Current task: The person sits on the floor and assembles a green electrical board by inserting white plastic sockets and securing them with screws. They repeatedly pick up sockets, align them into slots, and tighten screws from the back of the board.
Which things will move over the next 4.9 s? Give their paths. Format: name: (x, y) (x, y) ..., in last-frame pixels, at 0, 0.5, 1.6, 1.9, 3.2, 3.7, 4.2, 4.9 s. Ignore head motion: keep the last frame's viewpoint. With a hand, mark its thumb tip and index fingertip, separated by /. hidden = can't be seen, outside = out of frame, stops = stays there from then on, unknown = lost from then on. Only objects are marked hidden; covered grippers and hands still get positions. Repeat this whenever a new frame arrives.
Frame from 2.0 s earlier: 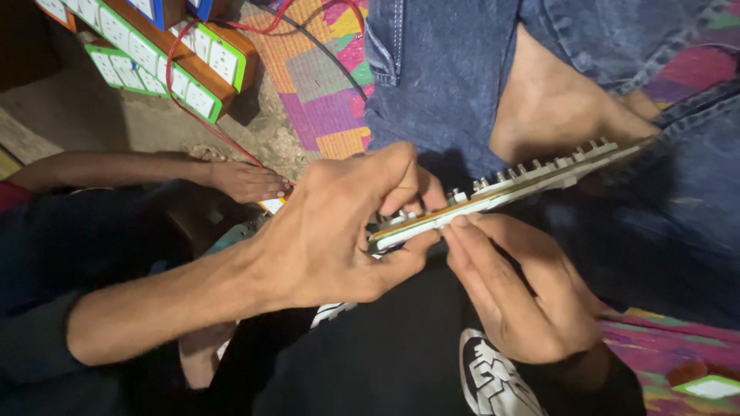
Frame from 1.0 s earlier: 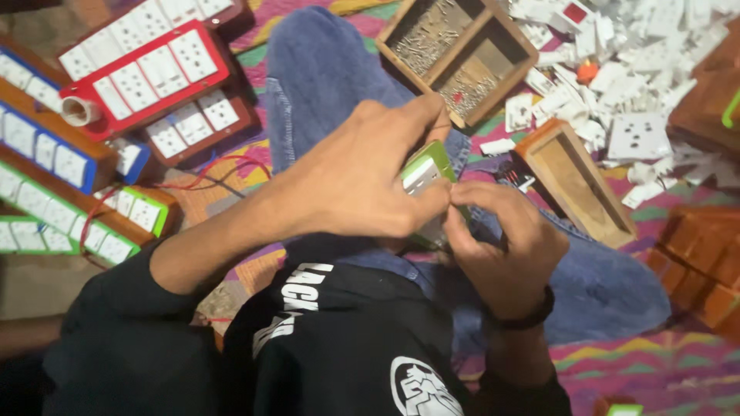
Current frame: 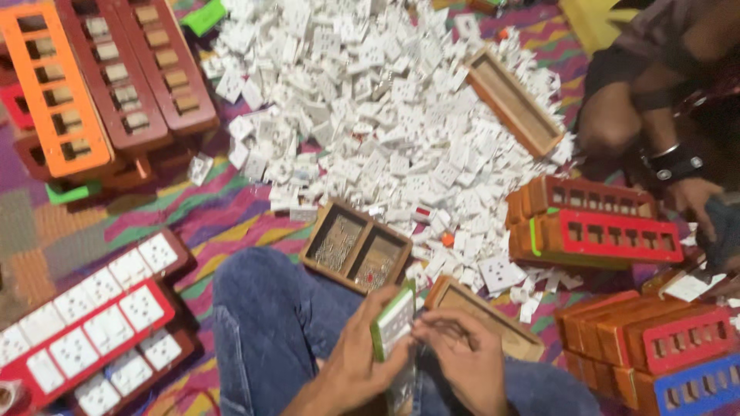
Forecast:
green switchboard panel with white sockets: (395, 335) (471, 398) (472, 394) (479, 388) (484, 410) outside stops
left hand: (406, 342)/(400, 289) (490, 387)/(491, 389) (526, 392)/(516, 402) (528, 386)/(519, 391) outside/(530, 413) outside/(532, 405) outside/(530, 398) outside/(537, 410)
right hand: (422, 334)/(427, 318) (505, 399)/(505, 379) (499, 376)/(489, 367) (495, 366)/(484, 360) (537, 400)/(521, 378) (545, 404)/(523, 383) (546, 398)/(525, 380) (538, 403)/(522, 389)

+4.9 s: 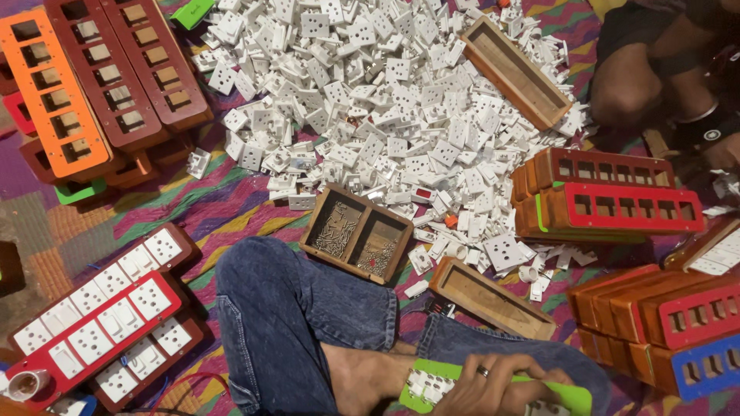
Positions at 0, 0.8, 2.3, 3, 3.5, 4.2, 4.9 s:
green switchboard panel with white sockets: (495, 393) (500, 399) outside outside outside (369, 288) (324, 308)
left hand: (540, 399)/(542, 386) (547, 409)/(552, 396) outside outside/(576, 414) outside/(572, 410) (378, 279)/(390, 257) (301, 271)/(312, 268)
right hand: (549, 380)/(532, 367) (544, 386)/(532, 375) outside outside outside (489, 353)/(494, 349) (447, 335)/(450, 329)

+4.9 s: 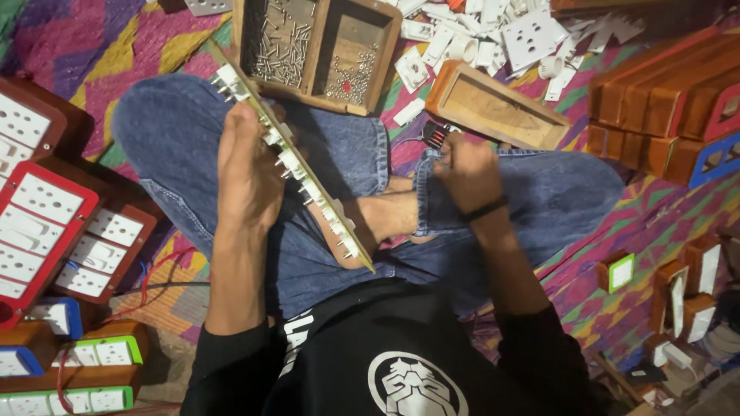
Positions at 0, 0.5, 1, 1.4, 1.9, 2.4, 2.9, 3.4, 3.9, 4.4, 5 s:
green switchboard panel with white sockets: (291, 159) (322, 141) (332, 130) (325, 148) (301, 171) (325, 161) (336, 150) (325, 157) (312, 170) (259, 151) (253, 168)
small metal screw: hidden hidden hidden hidden (326, 30) (363, 127) (363, 121) (348, 124) (333, 138) hidden hidden
left hand: (243, 116)/(259, 105) (274, 101)/(293, 81) (281, 102)/(297, 88) (273, 110)/(291, 87) (227, 90)/(284, 102) (281, 105)/(348, 81) (310, 97)/(350, 56) (323, 141)/(299, 87) (318, 160)/(275, 110) (255, 126)/(224, 82) (233, 96)/(272, 76)
right hand: (443, 156)/(448, 149) (493, 188)/(503, 181) (331, 36)/(327, 15) outside (322, 27)/(321, 14) (373, 145)/(378, 130) (371, 132)/(371, 118) (358, 138)/(360, 120) (344, 144)/(347, 132) (329, 88)/(324, 74) (329, 71)/(335, 64)

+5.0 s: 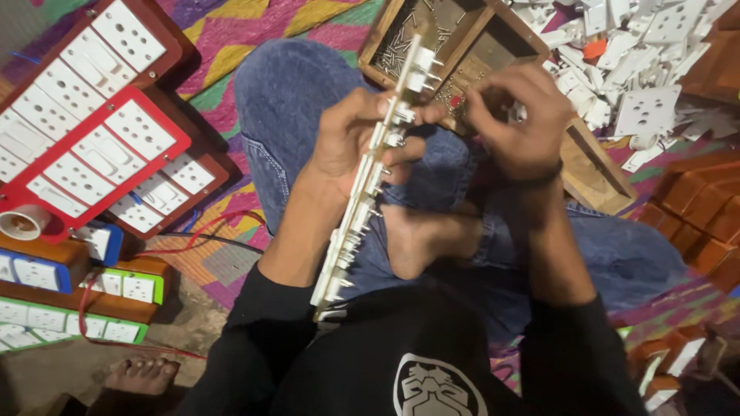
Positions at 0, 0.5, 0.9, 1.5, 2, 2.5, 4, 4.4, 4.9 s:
green switchboard panel with white sockets: (370, 179) (382, 178) (386, 175) (413, 198) (412, 199) (382, 181) (409, 97) (419, 102) (460, 111)
left hand: (381, 106)/(420, 95) (405, 117)/(443, 109) (408, 115)/(436, 110) (445, 128)/(462, 128) (449, 126)/(461, 135) (385, 150)/(378, 101) (419, 82)/(419, 63) (430, 90)/(421, 67) (473, 99)/(468, 77)
right hand: (464, 101)/(473, 97) (433, 134)/(441, 125) (433, 135)/(438, 125) (482, 158)/(481, 146) (512, 157)/(503, 148) (414, 44)/(410, 35) (482, 108)/(490, 101) (485, 109)/(493, 101) (500, 112)/(509, 100)

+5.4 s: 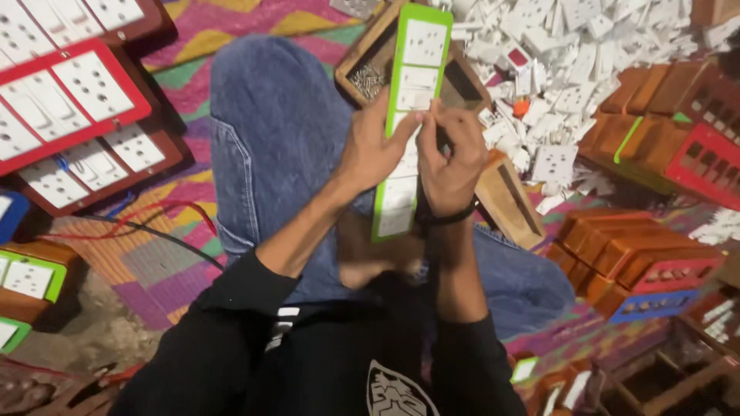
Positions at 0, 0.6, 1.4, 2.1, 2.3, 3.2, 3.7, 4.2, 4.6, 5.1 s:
green switchboard panel with white sockets: (409, 125) (392, 112) (400, 158) (398, 168) (398, 168) (396, 162) (396, 160) (396, 171) (401, 165) (396, 175)
left hand: (418, 115)/(414, 95) (406, 101)/(408, 77) (405, 124)/(422, 127) (423, 120)/(434, 138) (424, 120)/(438, 133) (409, 96)/(428, 125) (412, 99)/(427, 125) (419, 116)/(424, 136) (418, 115)/(427, 133) (416, 121)/(427, 129)
right hand: (427, 117)/(433, 107) (438, 117)/(438, 113) (447, 145)/(461, 140) (449, 152)/(450, 139) (450, 157)/(448, 134) (447, 153)/(445, 125) (436, 148)/(442, 126) (429, 137)/(435, 131) (440, 154)/(442, 144) (440, 152)/(443, 162)

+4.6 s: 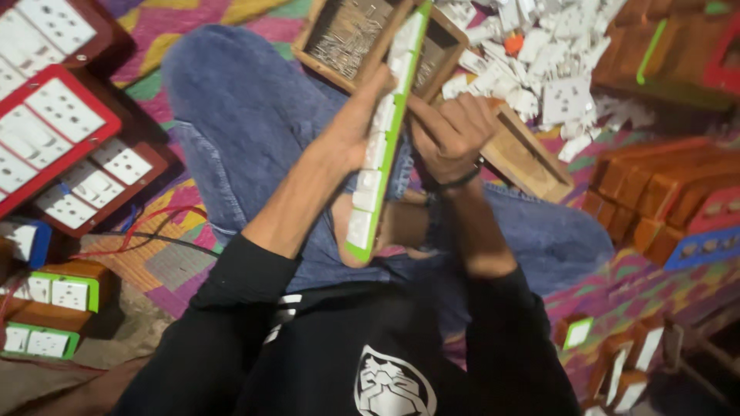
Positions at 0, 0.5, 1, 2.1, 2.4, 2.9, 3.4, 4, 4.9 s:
green switchboard panel with white sockets: (385, 129) (379, 140) (371, 146) (338, 130) (340, 134) (340, 122) (353, 127) (363, 125) (363, 118)
left hand: (391, 71)/(406, 89) (388, 78)/(404, 85) (376, 71)/(396, 96) (322, 49)/(360, 74) (335, 52)/(372, 80) (333, 46)/(365, 74) (376, 56)/(402, 86) (389, 63)/(410, 94) (379, 56)/(401, 85)
right hand: (413, 106)/(409, 93) (412, 104)/(416, 114) (416, 100)/(429, 93) (383, 86)/(379, 78) (390, 90)/(397, 85) (395, 91)/(392, 87) (411, 77)/(432, 56) (417, 82)/(447, 55) (413, 90)/(429, 72)

